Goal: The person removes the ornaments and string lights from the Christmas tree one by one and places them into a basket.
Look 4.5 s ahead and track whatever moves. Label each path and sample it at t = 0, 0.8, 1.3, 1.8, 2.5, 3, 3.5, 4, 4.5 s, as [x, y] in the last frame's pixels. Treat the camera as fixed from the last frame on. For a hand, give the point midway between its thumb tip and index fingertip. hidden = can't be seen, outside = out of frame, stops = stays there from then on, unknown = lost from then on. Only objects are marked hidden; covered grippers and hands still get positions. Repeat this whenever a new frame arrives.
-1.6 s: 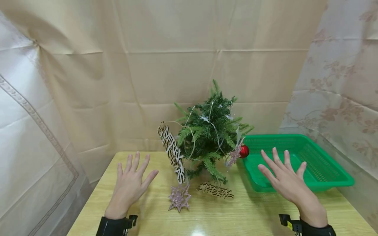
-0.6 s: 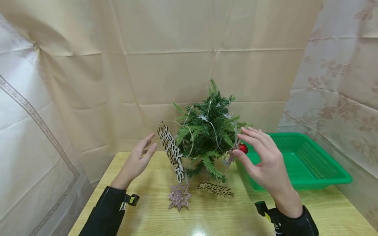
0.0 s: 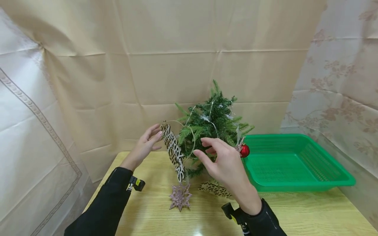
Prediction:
white wooden Merry Christmas sign: [173, 151] [174, 155] [173, 151] [167, 147] [156, 144] [166, 153] [178, 163] [190, 169] [194, 170]
left hand: [161, 128] [160, 133] [160, 129] [152, 125] [135, 123] [142, 135] [153, 148] [165, 153] [168, 155]
right hand: [198, 147] [187, 151] [185, 148] [186, 141] [185, 146] [192, 155] [205, 166] [214, 175] [218, 177]

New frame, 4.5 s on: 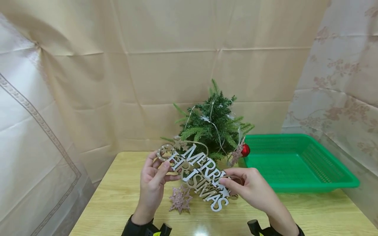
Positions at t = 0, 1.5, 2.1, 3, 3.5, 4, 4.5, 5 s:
white wooden Merry Christmas sign: [196, 172] [296, 156] hidden hidden hidden [281, 170] stops
left hand: [168, 158] [268, 196] [267, 188] [264, 187] [264, 188] [266, 182] [251, 155] [246, 152]
right hand: [220, 179] [301, 142] unknown

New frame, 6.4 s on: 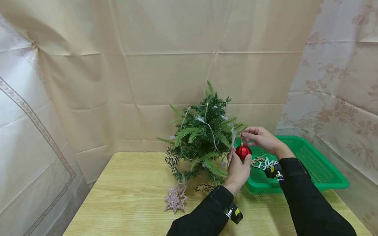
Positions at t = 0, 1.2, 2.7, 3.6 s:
red ball ornament: [243, 153] [248, 142] [253, 148] [256, 158]
left hand: [241, 150] [247, 139] [252, 145] [255, 155]
right hand: [242, 135] [248, 123] [260, 139] [263, 139]

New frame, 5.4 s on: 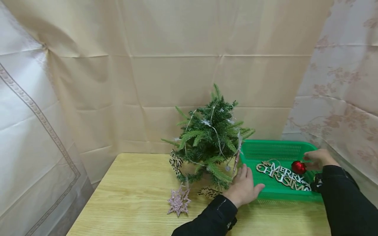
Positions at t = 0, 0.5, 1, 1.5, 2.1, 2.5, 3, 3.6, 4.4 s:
pink glitter star ornament: [237, 159] [237, 159] [237, 159] [237, 159] [237, 159] [237, 159] [233, 162] [238, 164] [245, 162]
left hand: [257, 176] [258, 176] [258, 174] [268, 179] [241, 174] [235, 168] [235, 168] [242, 173] [253, 173]

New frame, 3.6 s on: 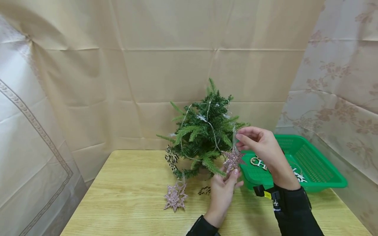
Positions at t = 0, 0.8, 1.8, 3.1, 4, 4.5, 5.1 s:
pink glitter star ornament: [234, 159] [241, 156] [244, 151] [255, 163] [261, 162] [274, 153] [273, 151]
left hand: [238, 167] [249, 167] [252, 161] [256, 176] [255, 176] [260, 185] [259, 190]
right hand: [237, 135] [240, 131] [252, 127] [269, 152] [274, 150] [285, 141] [278, 136]

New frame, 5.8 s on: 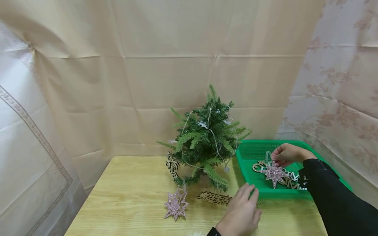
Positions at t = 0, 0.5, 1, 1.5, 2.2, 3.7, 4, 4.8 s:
pink glitter star ornament: [274, 173] [275, 178] [279, 182] stops
left hand: [260, 199] [260, 199] [256, 199] [256, 199] [259, 196] [208, 192] [208, 197] [209, 201]
right hand: [273, 160] [277, 166] [284, 172] [282, 174] [274, 164] [219, 183] [219, 183] [219, 186]

